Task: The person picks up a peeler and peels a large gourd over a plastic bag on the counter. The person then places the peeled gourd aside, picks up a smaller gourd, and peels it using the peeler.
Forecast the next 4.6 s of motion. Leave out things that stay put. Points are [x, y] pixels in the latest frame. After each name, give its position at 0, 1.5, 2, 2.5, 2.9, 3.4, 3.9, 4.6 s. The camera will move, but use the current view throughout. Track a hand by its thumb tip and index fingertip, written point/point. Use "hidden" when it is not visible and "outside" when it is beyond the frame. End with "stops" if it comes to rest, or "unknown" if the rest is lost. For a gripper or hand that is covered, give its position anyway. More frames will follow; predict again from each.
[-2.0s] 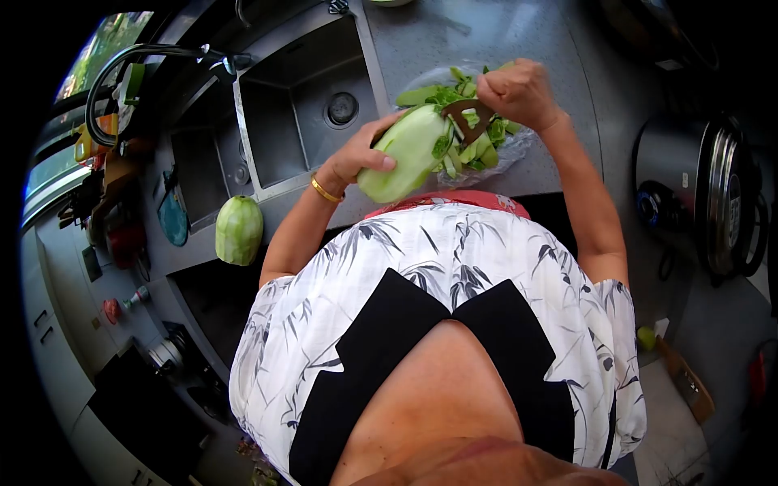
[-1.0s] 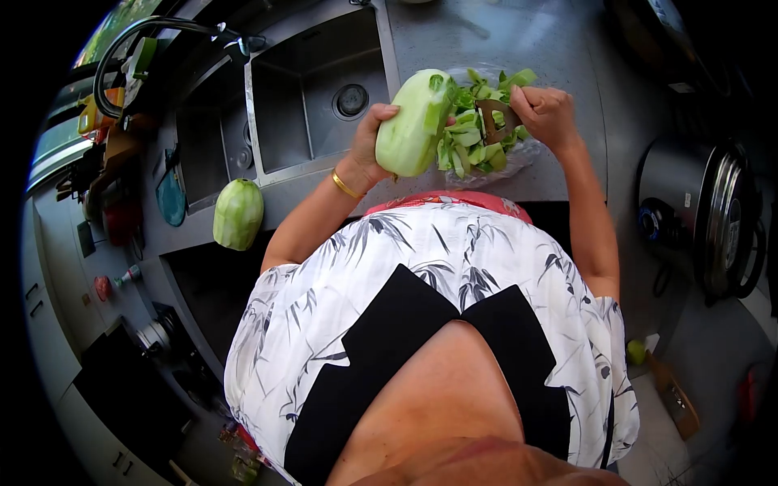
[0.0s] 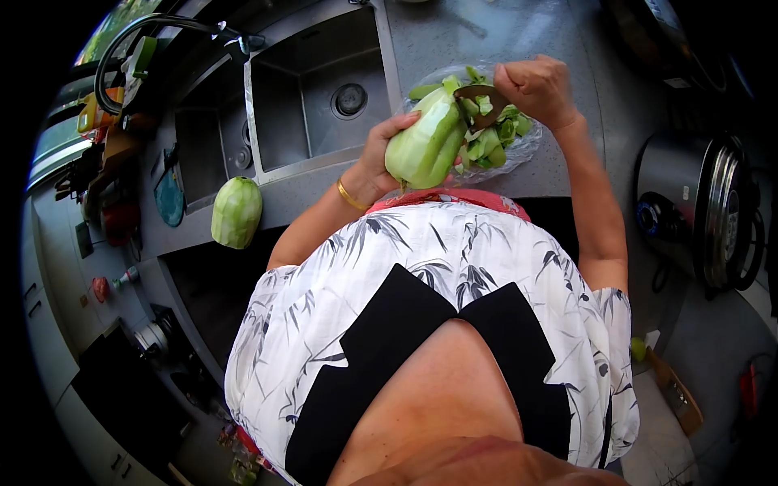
pale green gourd: [428, 139] [419, 143] [414, 153] [413, 138] [410, 124] [414, 116] [416, 130] [412, 137]
metal vegetable peeler: [483, 103] [452, 131] [496, 106] [486, 116] [469, 133] [427, 154] [459, 134] [490, 99]
left hand: [413, 111]/[456, 120] [406, 114]/[444, 119] [386, 140]/[445, 128] [385, 119]/[442, 112] [391, 100]/[433, 97] [399, 94]/[429, 92] [403, 111]/[435, 107] [395, 116]/[436, 117]
right hand: [496, 68]/[521, 91] [462, 91]/[494, 109] [507, 78]/[524, 95] [501, 79]/[520, 99] [483, 97]/[507, 118] [445, 113]/[474, 133] [462, 96]/[493, 109] [501, 65]/[524, 83]

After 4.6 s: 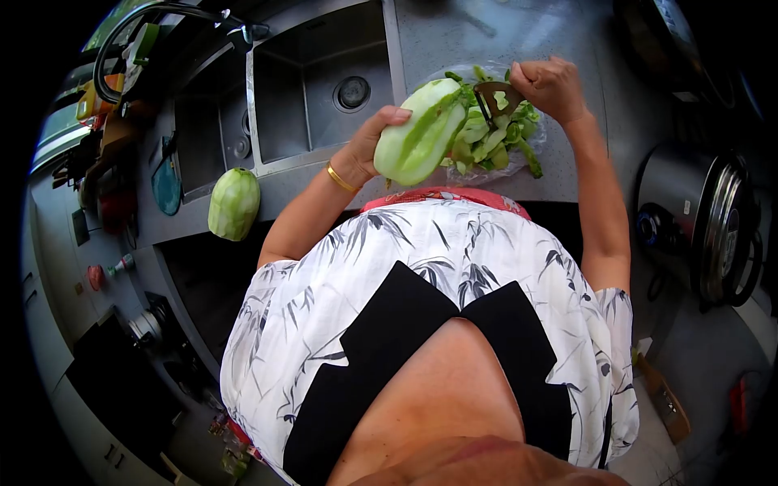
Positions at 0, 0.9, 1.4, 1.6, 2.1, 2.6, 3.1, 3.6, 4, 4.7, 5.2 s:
pale green gourd: [419, 132] [432, 146] [422, 140] [420, 129] [422, 127] [426, 141] [422, 142] [429, 147] [417, 134] [424, 144] [423, 146]
metal vegetable peeler: [500, 98] [448, 122] [509, 89] [498, 110] [442, 164] [477, 134] [471, 94] [466, 110] [507, 104] [488, 121] [489, 122]
left hand: [403, 111]/[445, 114] [422, 100]/[460, 113] [406, 103]/[451, 116] [399, 88]/[446, 101] [424, 91]/[451, 102] [426, 110]/[453, 119] [407, 100]/[450, 117] [423, 111]/[459, 123] [399, 102]/[448, 112] [413, 126]/[454, 129] [415, 143]/[452, 112]
right hand: [513, 64]/[535, 84] [462, 80]/[488, 99] [529, 62]/[543, 85] [515, 76]/[534, 102] [449, 117]/[479, 130] [477, 93]/[503, 104] [499, 65]/[518, 90] [491, 77]/[509, 103] [530, 77]/[543, 101] [501, 84]/[521, 101] [503, 84]/[524, 103]

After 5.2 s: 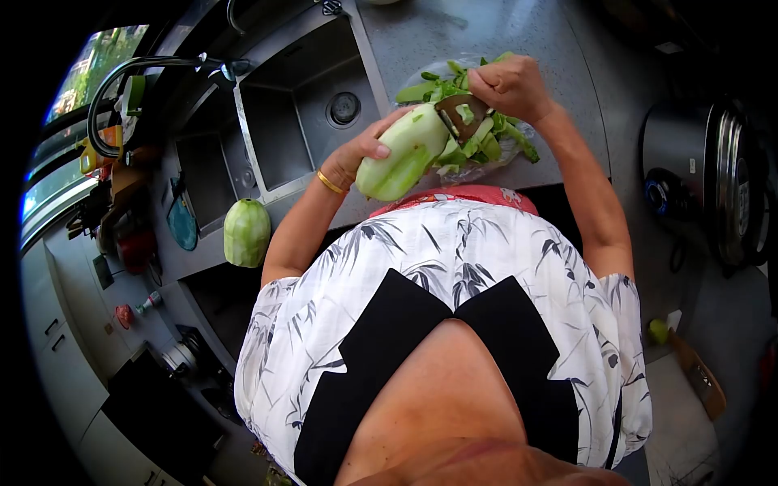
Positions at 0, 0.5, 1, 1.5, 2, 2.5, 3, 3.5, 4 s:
pale green gourd: [402, 152] [409, 152] [394, 125] [405, 126] [411, 126] [413, 132] [421, 138] [419, 119] [421, 126]
metal vegetable peeler: [464, 114] [459, 128] [486, 113] [437, 157] [435, 148] [477, 107] [494, 92] [466, 131] [461, 130]
left hand: [389, 151]/[427, 112] [414, 169]/[436, 109] [365, 105]/[418, 96] [387, 110]/[418, 105] [399, 112]/[425, 104] [395, 123]/[432, 108] [401, 131]/[437, 107] [399, 100]/[429, 93] [405, 108]/[440, 101]
right hand: [470, 73]/[497, 88] [465, 80]/[495, 96] [498, 78]/[520, 98] [443, 111]/[476, 126] [444, 98]/[476, 116] [485, 67]/[510, 84] [505, 64]/[526, 79] [480, 87]/[508, 108] [464, 86]/[493, 101]

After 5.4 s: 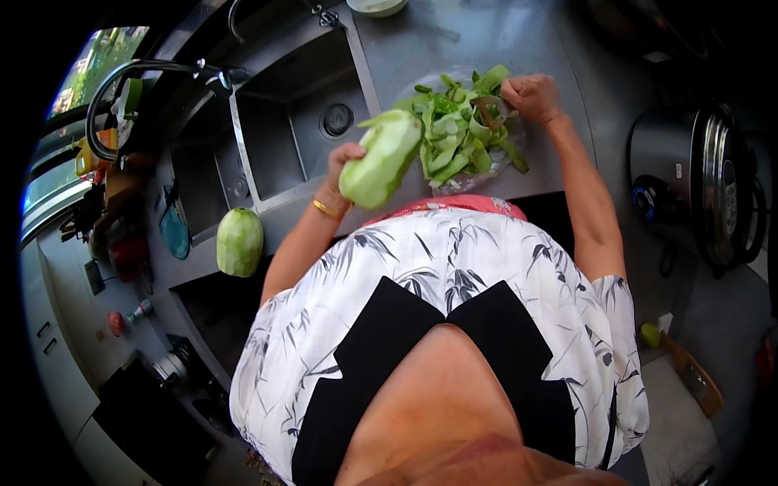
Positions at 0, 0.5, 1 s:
pale green gourd: [381, 159] [406, 129] [407, 122]
metal vegetable peeler: [492, 109] [451, 134] [421, 146]
left hand: [363, 139]/[400, 131] [382, 122]/[419, 111] [386, 105]/[414, 100]
right hand: [497, 77]/[515, 90] [467, 93]/[493, 113] [446, 105]/[470, 127]

